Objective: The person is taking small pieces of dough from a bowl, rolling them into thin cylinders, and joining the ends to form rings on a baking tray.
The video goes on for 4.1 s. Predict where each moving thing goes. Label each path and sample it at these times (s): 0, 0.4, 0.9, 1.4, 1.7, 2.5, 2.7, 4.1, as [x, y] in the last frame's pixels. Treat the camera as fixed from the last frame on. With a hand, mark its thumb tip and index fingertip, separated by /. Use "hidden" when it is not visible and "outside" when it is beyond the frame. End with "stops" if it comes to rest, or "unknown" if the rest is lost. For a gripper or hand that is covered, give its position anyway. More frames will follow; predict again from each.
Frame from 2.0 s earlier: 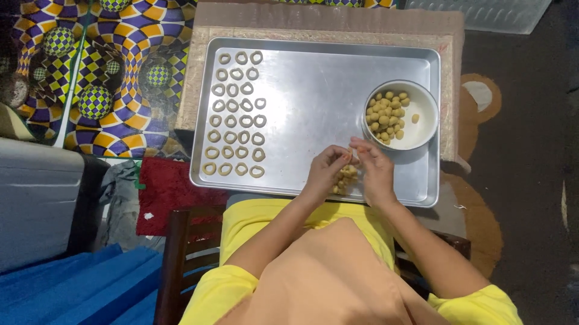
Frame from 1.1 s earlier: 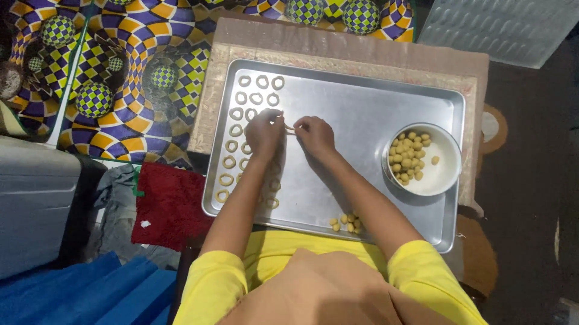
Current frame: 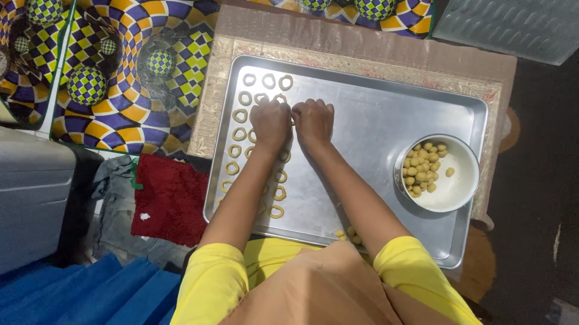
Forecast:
yellow dough piece: hidden hidden [355, 222] hidden hidden [342, 193] hidden hidden
left hand: [286, 112]/[284, 113] [274, 111]/[278, 105] [324, 151]/[323, 148] [326, 178]/[351, 170] [308, 173]/[342, 156] [279, 168]/[305, 153] [275, 168]/[292, 154] [299, 173]/[311, 164]
right hand: [295, 112]/[296, 111] [317, 119]/[314, 114] [351, 220]/[350, 216] [335, 241]/[338, 215] [330, 258]/[333, 213] [336, 198]/[340, 188] [331, 203]/[334, 198] [355, 197]/[360, 195]

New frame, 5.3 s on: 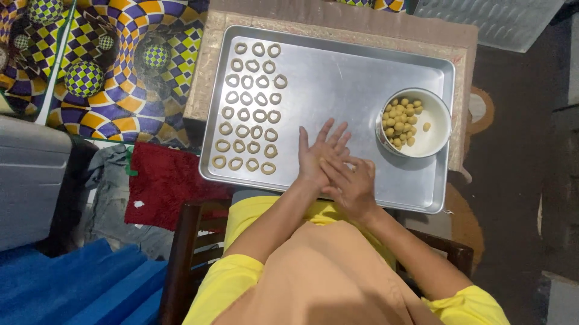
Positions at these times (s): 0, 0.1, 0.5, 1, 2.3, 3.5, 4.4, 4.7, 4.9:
yellow dough piece: [323, 161] [324, 161] [331, 161] hidden [344, 163] [341, 167] [335, 166] [346, 172] hidden
left hand: [300, 125]/[332, 118] [304, 125]/[337, 119] [306, 121]/[339, 113] [312, 122]/[348, 114] [308, 127]/[352, 121] [307, 131]/[352, 126] [309, 131]/[355, 127] [311, 130]/[362, 126] [309, 129]/[354, 123]
right hand: [320, 190]/[321, 162] [326, 189]/[330, 151] [327, 214]/[329, 162] [332, 206]/[336, 159] [335, 199]/[343, 148] [329, 208]/[334, 157] [329, 211]/[337, 155] [338, 202]/[344, 148] [326, 226]/[323, 171]

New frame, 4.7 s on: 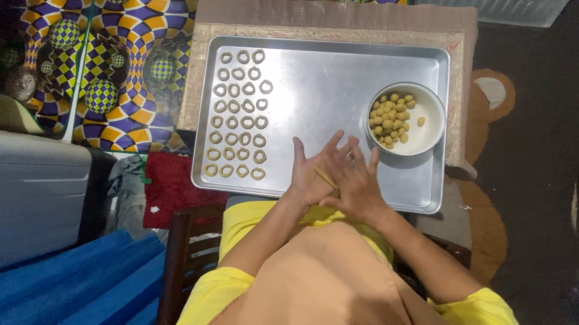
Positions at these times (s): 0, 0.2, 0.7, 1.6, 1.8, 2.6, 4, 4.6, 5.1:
yellow dough piece: [326, 178] hidden hidden hidden hidden hidden [273, 88] [271, 70] [272, 72]
left hand: [291, 136]/[342, 129] [290, 135]/[335, 127] [288, 135]/[336, 126] [289, 135]/[331, 125] [289, 136]/[336, 128] [307, 140]/[356, 137] [264, 81]/[262, 76] [261, 66]/[262, 66] [268, 70]/[267, 69]
right hand: [317, 209]/[322, 154] [307, 234]/[302, 177] [306, 228]/[304, 172] [305, 229]/[303, 174] [310, 216]/[312, 160] [324, 178]/[327, 168] [284, 90]/[282, 87] [278, 68]/[283, 66] [274, 69]/[274, 68]

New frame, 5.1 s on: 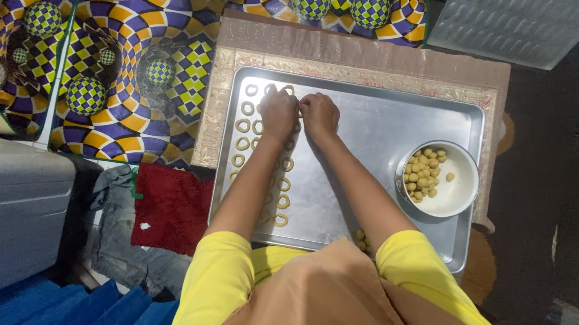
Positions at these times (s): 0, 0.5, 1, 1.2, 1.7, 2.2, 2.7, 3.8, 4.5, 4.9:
left hand: [295, 106]/[294, 105] [286, 105]/[288, 101] [283, 119]/[295, 108] [326, 139]/[332, 129] [342, 193]/[373, 187] [326, 193]/[358, 174] [327, 191]/[369, 179] [333, 194]/[381, 187] [326, 194]/[378, 192] [330, 197]/[384, 194]
right hand: [303, 107]/[303, 105] [305, 108]/[303, 106] [344, 165]/[340, 163] [360, 230]/[357, 230] [352, 262]/[356, 229] [350, 302]/[352, 242] [359, 296]/[362, 236] [357, 283]/[365, 227] [347, 300]/[347, 248] [362, 277]/[372, 222]

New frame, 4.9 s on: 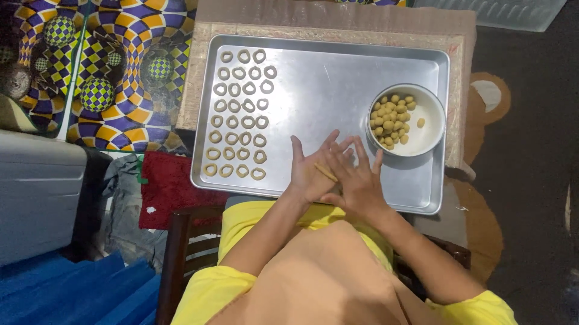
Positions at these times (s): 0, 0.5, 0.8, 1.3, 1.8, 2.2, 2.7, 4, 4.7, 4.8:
yellow dough piece: [325, 172] [320, 170] hidden hidden hidden hidden hidden [339, 149] [281, 80] [281, 71]
left hand: [288, 136]/[337, 129] [288, 136]/[336, 130] [290, 135]/[334, 130] [292, 136]/[337, 130] [294, 136]/[338, 131] [294, 137]/[341, 130] [295, 139]/[342, 133] [341, 147]/[341, 142] [273, 74]/[271, 69] [271, 67]/[269, 62]
right hand: [318, 204]/[324, 153] [314, 211]/[319, 158] [310, 226]/[306, 176] [308, 228]/[304, 175] [311, 214]/[315, 161] [315, 218]/[315, 161] [315, 215]/[316, 161] [334, 168]/[338, 154] [289, 82]/[287, 79] [286, 72]/[283, 69]

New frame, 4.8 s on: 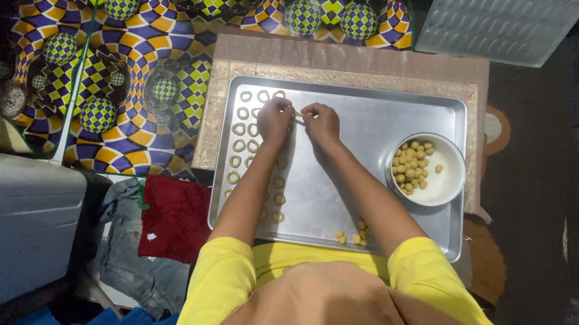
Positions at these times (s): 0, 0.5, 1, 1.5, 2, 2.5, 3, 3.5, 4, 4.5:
yellow dough piece: [299, 114] [298, 101] stops
left hand: [290, 110]/[288, 104] [289, 96]/[290, 97] [291, 98]/[292, 97] [280, 94]/[281, 89] [332, 150]/[328, 136] [346, 213]/[343, 204] [319, 198]/[355, 191] [317, 197]/[354, 183] [305, 199]/[351, 190] [302, 198]/[348, 188]
right hand: [306, 115]/[302, 112] [304, 101]/[309, 94] [297, 99]/[298, 97] [317, 106]/[315, 103] [356, 229]/[355, 224] [353, 231]/[351, 226] [337, 269]/[354, 222] [330, 284]/[348, 230] [314, 285]/[335, 234] [313, 290]/[333, 236]

